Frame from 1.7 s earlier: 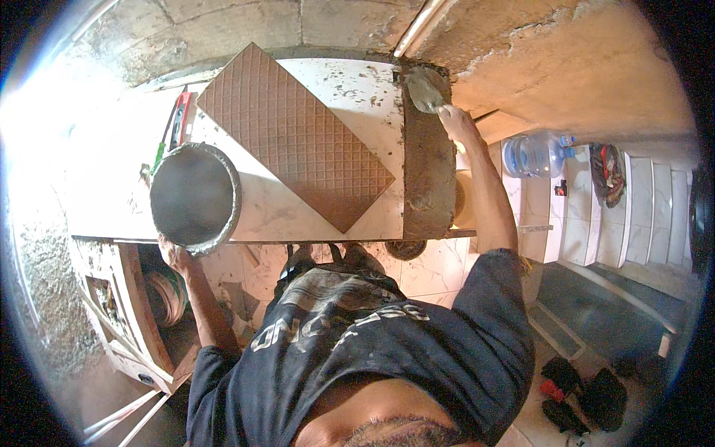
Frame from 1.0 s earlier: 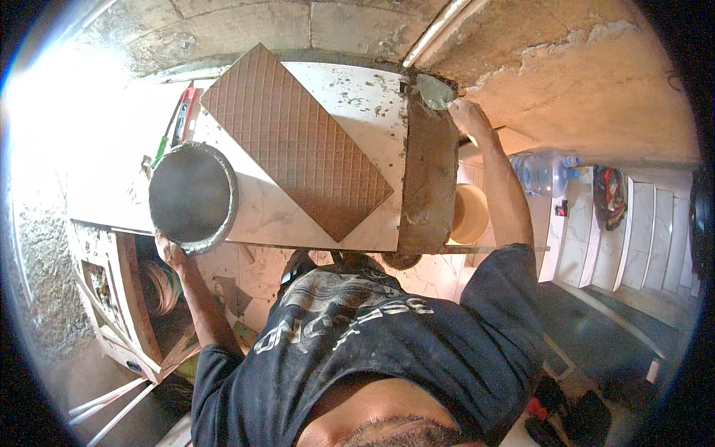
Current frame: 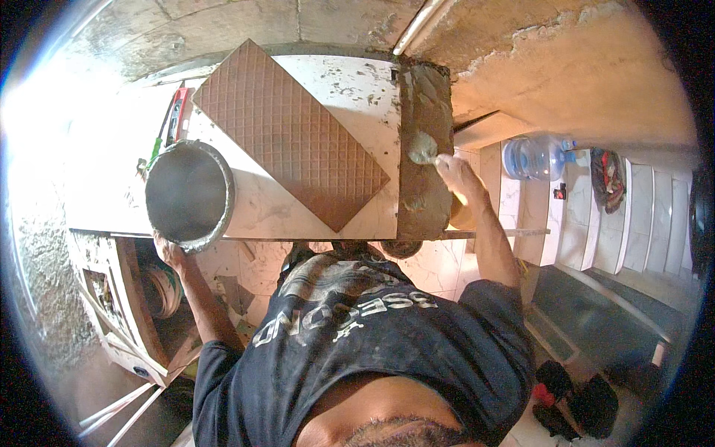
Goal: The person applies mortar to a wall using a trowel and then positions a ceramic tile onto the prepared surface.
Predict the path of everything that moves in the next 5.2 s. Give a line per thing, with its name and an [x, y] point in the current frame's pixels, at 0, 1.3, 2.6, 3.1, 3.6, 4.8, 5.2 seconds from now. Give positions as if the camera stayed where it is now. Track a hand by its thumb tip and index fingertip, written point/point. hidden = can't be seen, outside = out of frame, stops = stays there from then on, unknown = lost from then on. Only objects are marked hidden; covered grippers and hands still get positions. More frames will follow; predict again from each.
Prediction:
wooden-handled trowel: [428, 153] [292, 153] [212, 186] stops
green-handled chisel: [160, 136] [160, 136] [121, 139] [204, 218] [423, 149] [440, 80] [439, 83]
left hand: [167, 229]/[163, 219] [164, 227]/[171, 219] [136, 144]/[134, 136] [250, 245]/[237, 232] [346, 243]/[332, 223] [306, 283]/[294, 277] [302, 283]/[293, 272]
right hand: [438, 164]/[442, 168] [318, 190]/[315, 168] [330, 165]/[329, 157] [217, 245]/[197, 205] [421, 141]/[414, 136] [448, 87]/[442, 78] [445, 89]/[437, 78]

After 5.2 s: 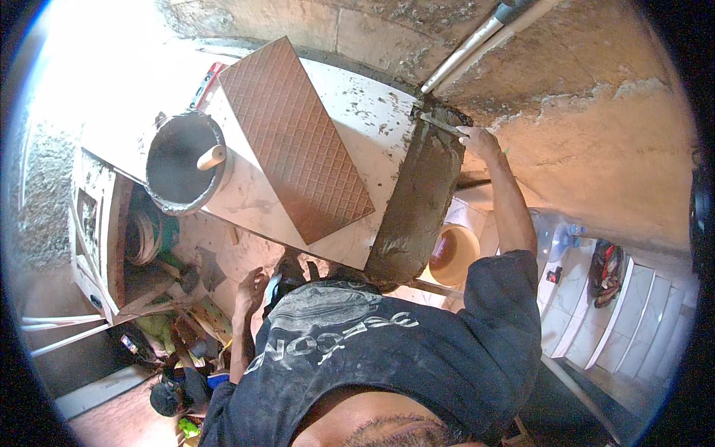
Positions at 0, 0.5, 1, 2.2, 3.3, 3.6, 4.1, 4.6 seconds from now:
green-handled chisel: [458, 132] [454, 133] [451, 132] [393, 255] [389, 327] [448, 240] [459, 141] [459, 133]
left hand: [264, 280]/[260, 267] [266, 272]/[258, 262] [266, 276]/[258, 269] [232, 247]/[236, 243] [255, 232]/[258, 234] stops
right hand: [462, 140]/[458, 126] [459, 142]/[457, 131] [456, 139]/[456, 127] [388, 281]/[402, 272] [379, 331]/[385, 329] [449, 251]/[456, 241] [464, 147]/[464, 139] [465, 139]/[465, 132]

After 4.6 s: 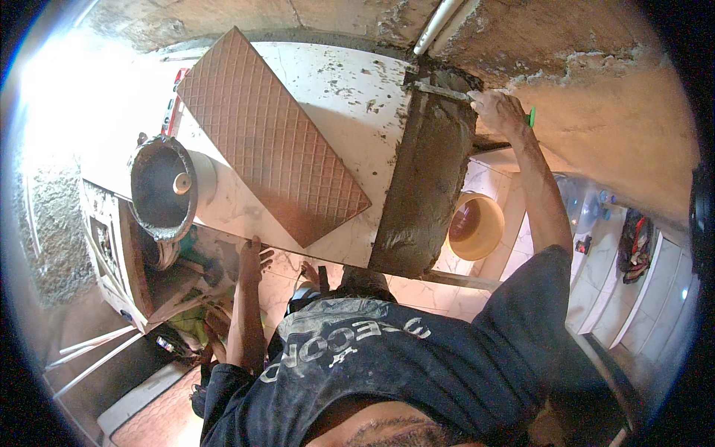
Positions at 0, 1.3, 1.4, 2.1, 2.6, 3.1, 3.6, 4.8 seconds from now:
green-handled chisel: [467, 98] [464, 100] [464, 98] [460, 102] [461, 105] [465, 94] [464, 95] [419, 331]
left hand: [255, 236]/[260, 240] [253, 237]/[260, 241] [253, 238]/[260, 241] [253, 237]/[260, 240] [256, 237]/[261, 239] [257, 239]/[263, 242] [254, 237]/[261, 240] [256, 225]/[261, 225]
right hand: [475, 106]/[474, 96] [470, 105]/[474, 103] [471, 105]/[475, 101] [464, 108]/[464, 97] [468, 110]/[467, 101] [471, 99]/[469, 93] [468, 97]/[467, 92] [409, 336]/[415, 334]

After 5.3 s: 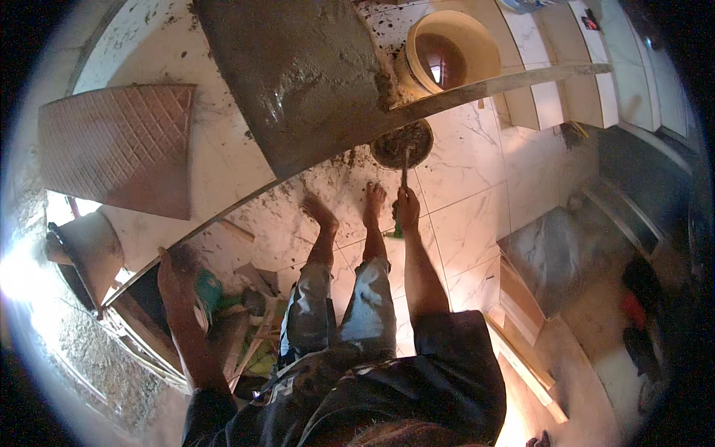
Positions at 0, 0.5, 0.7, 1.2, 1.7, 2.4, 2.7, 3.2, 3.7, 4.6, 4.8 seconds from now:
green-handled chisel: [404, 188] [463, 244] [406, 76] outside hidden hidden hidden outside outside hidden hidden
left hand: [164, 251]/[180, 245] [177, 233]/[192, 230] [180, 232]/[195, 227] [187, 238]/[201, 234] [186, 241]/[201, 239] [194, 239]/[206, 238] [191, 240]/[203, 238] [190, 240]/[203, 239] [191, 235]/[204, 236] [189, 236]/[202, 236] [185, 240]/[200, 238]
right hand: [404, 193]/[401, 193] [452, 252]/[448, 241] [431, 115]/[431, 78] outside unknown

